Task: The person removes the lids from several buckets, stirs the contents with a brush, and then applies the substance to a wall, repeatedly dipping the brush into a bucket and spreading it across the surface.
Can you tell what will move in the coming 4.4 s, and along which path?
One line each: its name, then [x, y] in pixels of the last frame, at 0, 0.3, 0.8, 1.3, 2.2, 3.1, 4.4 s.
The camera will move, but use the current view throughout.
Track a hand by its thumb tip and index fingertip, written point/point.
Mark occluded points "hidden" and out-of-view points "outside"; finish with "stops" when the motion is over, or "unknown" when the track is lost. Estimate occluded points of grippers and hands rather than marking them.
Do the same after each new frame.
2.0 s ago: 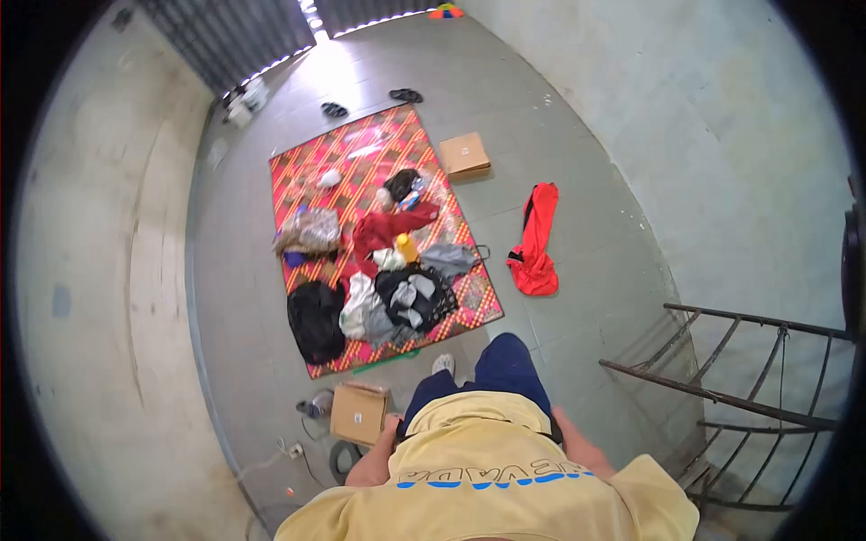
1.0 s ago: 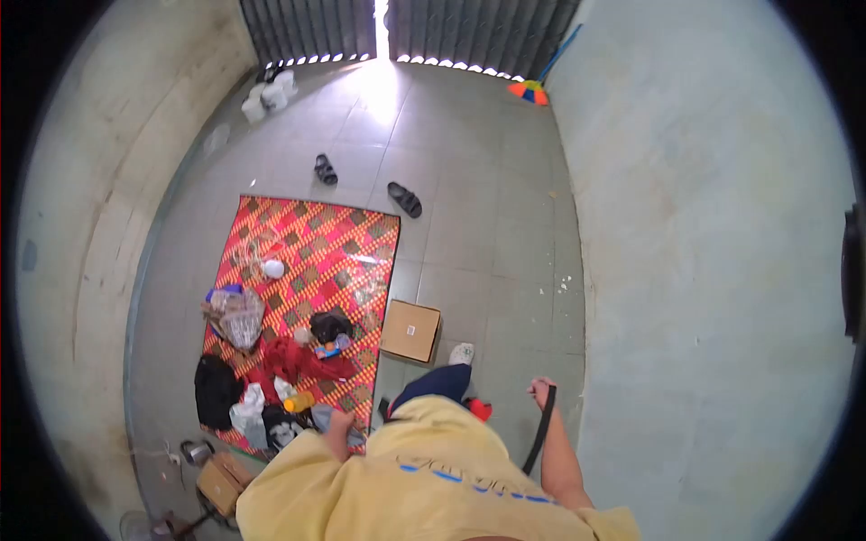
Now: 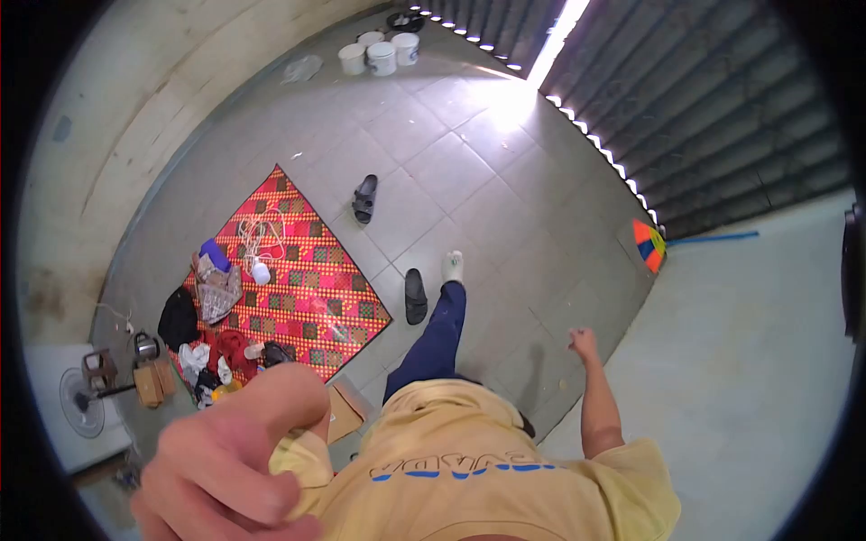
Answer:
right hand: [569, 327]/[569, 333] [530, 246]/[532, 251] [495, 150]/[502, 159] [444, 18]/[444, 22] [417, 21]/[419, 22] [373, 43]/[374, 44] [379, 36]/[385, 38]

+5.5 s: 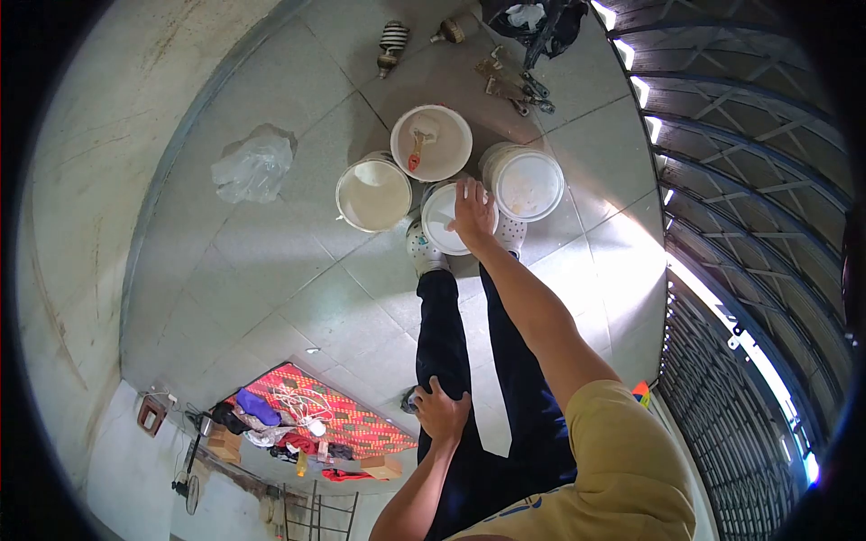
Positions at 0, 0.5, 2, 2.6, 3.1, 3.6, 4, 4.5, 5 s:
small white bucket lid: [459, 219] [455, 251] [557, 265] [557, 265] [557, 265] [552, 262] stops
large white bucket lid: [529, 185] [529, 185] [526, 182] [527, 188] [534, 264] [564, 190] stops
left hand: [463, 393]/[432, 377] [464, 394]/[434, 379] [495, 434]/[473, 430] [491, 420]/[476, 422] [480, 419]/[468, 421] [480, 285]/[476, 282] [453, 217]/[449, 214] [462, 219]/[459, 219] [467, 218]/[460, 220]
right hand: [453, 225]/[461, 178] [464, 257]/[465, 244] [535, 194]/[567, 168] [535, 209]/[559, 195] [549, 287]/[550, 279] [544, 258]/[546, 254] [497, 303]/[499, 299] [514, 303]/[515, 299] [493, 293]/[496, 290]

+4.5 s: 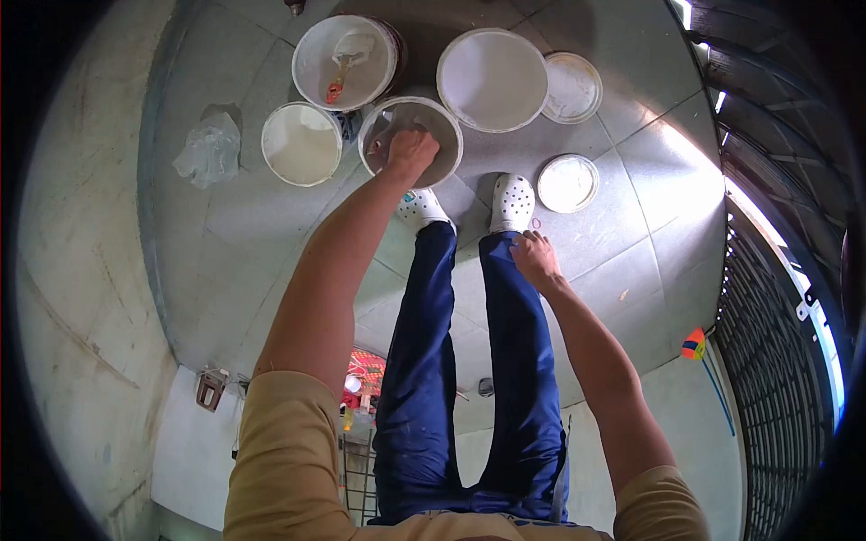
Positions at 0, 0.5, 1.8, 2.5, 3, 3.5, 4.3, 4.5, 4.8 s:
white paint bucket: [410, 141] [410, 141] [410, 141] [410, 141] [410, 141] [410, 141] [413, 149] [411, 175] [391, 283]
wide paint-covered brush: [419, 139] [420, 142] [424, 168] [438, 158] [441, 153] [437, 153] [438, 157] [438, 178] [430, 281]
small red-handled paintbrushes: [380, 139] [380, 139] [380, 139] [386, 150] [398, 146] [397, 144] [403, 166] [400, 194] [383, 295]
left hand: [422, 145]/[421, 145] [423, 143]/[417, 148] [418, 174]/[414, 180] [409, 173]/[399, 162] [415, 164]/[410, 161] [399, 168]/[395, 164] [391, 169]/[386, 166] [384, 205]/[383, 199] [366, 308]/[366, 299]
right hand: [513, 248]/[517, 242] [477, 237]/[484, 232] [446, 228]/[451, 229] [445, 165]/[440, 175] [452, 160]/[448, 174] [441, 160]/[441, 177] [431, 167]/[438, 186] [437, 202]/[457, 209] [449, 315]/[465, 305]

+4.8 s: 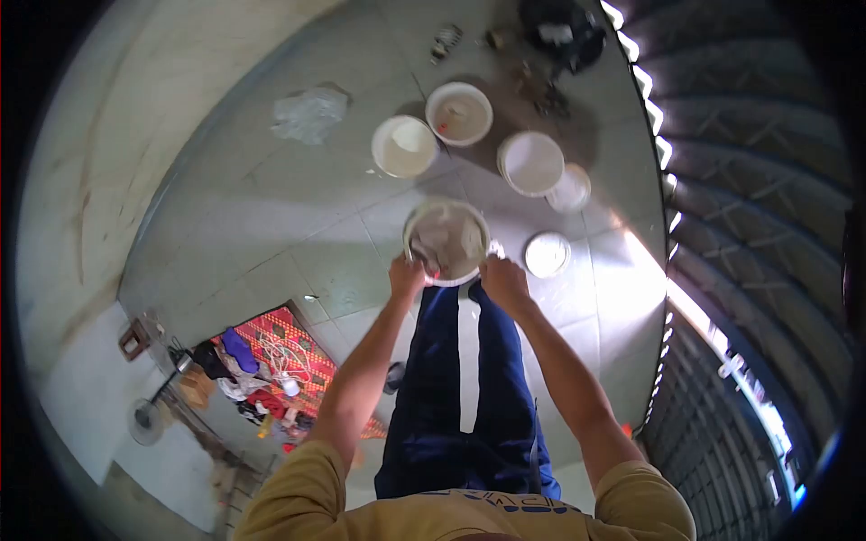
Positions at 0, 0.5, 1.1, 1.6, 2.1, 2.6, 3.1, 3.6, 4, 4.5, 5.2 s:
white paint bucket: [447, 242] [391, 416] [432, 512] [452, 536] outside outside outside outside [315, 537] [279, 522] [234, 501]
wide paint-covered brush: [476, 245] [378, 420] [410, 538] outside outside outside outside outside outside [275, 528] [234, 508]
small red-handled paintbrushes: [429, 256] [407, 420] [446, 514] [463, 535] outside outside outside outside [321, 537] [284, 523] [239, 502]
left hand: [417, 256]/[415, 254] [396, 437]/[378, 419] [451, 525]/[440, 521] outside/[461, 540] outside outside outside outside outside/[319, 540] [285, 528]/[283, 525] [240, 506]/[239, 504]
right hand: [484, 265]/[491, 266] [400, 424]/[395, 416] [410, 539]/[406, 535] outside outside outside outside outside outside [275, 527]/[275, 528] [232, 507]/[232, 508]

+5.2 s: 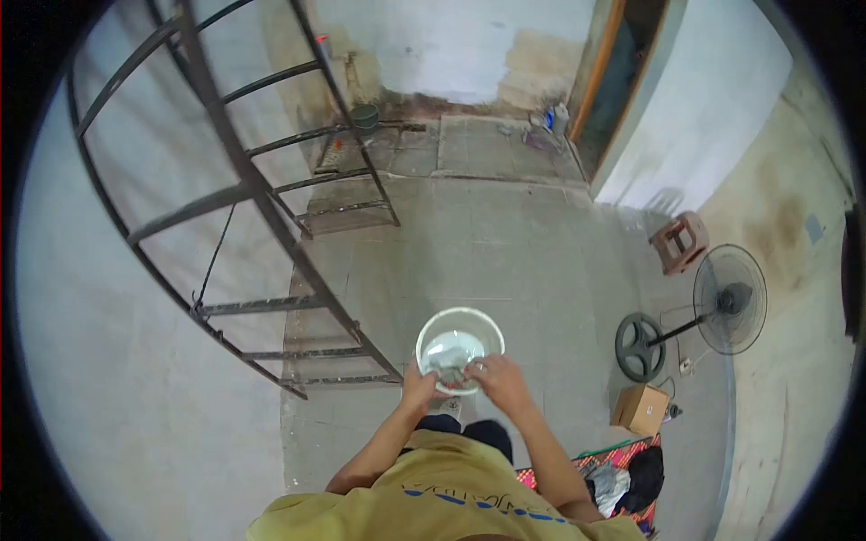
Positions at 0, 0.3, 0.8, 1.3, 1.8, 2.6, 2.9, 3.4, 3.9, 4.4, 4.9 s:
white paint bucket: [460, 350] [498, 273] [532, 208] [515, 121] [516, 78] [532, 66] [537, 60] [533, 53] stops
wide paint-covered brush: [463, 371] [523, 261] [554, 196] [524, 103] [522, 70] [538, 55] stops
small red-handled paintbrushes: [447, 376] [490, 297] [534, 229] [515, 132] [518, 86] [534, 70] [538, 63] [536, 56] stops
left hand: [435, 375]/[432, 354] [476, 297]/[467, 276] [526, 227]/[514, 219] [510, 130]/[503, 127] [514, 82]/[509, 82] [530, 66]/[525, 68] [535, 60]/[529, 62] [534, 54]/[527, 55] [529, 51]/[518, 50] [530, 50]/[525, 50] [532, 51]/[526, 50]
right hand: [479, 378]/[471, 370] [541, 280]/[537, 268] [562, 195]/[559, 189] [536, 107]/[535, 103] [526, 74]/[528, 72] [543, 55]/[544, 56] [551, 52]/[552, 54] [544, 51]/[543, 53] stops

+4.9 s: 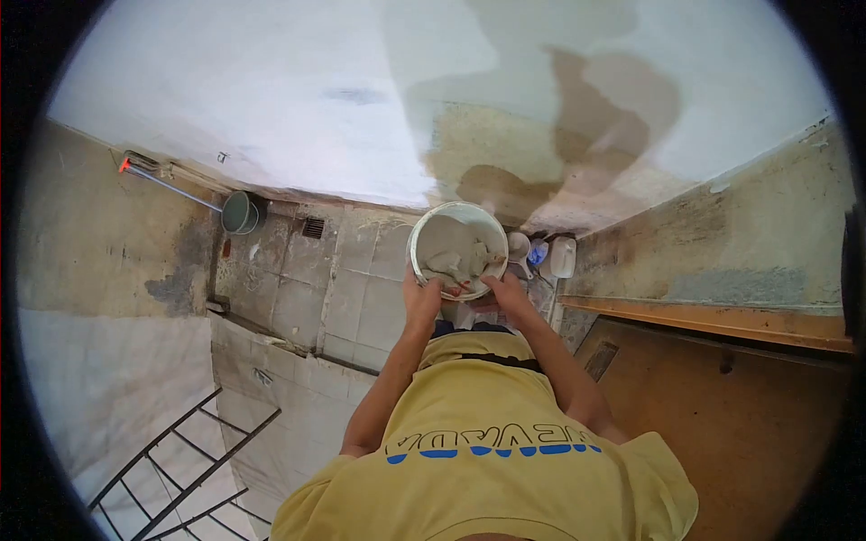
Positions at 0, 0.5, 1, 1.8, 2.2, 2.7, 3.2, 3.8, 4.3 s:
white paint bucket: [459, 250] [446, 272] [442, 280] [440, 264] [434, 266] [442, 278] [451, 273] [474, 258] [470, 262]
wide paint-covered brush: [483, 258] [462, 260] [450, 258] [404, 271] [428, 271] [451, 290] [447, 276] [426, 257] [436, 262]
small red-handled paintbrushes: [451, 279] hidden hidden [444, 294] [441, 297] [456, 303] [457, 304] [459, 286] [455, 289]
left hand: [437, 277]/[425, 253] [477, 279]/[477, 259] [466, 276]/[460, 271] [371, 274]/[380, 271] [425, 283]/[428, 265] [450, 298]/[456, 286] [443, 301]/[455, 285] [402, 273]/[403, 264] [419, 286]/[418, 276]
right hand: [483, 275]/[482, 271] [474, 287]/[470, 276] [471, 294]/[464, 286] [472, 283]/[467, 273] [465, 285]/[460, 270] [475, 296]/[474, 280] [482, 295]/[481, 278] [496, 285]/[496, 275] [492, 287]/[491, 279]

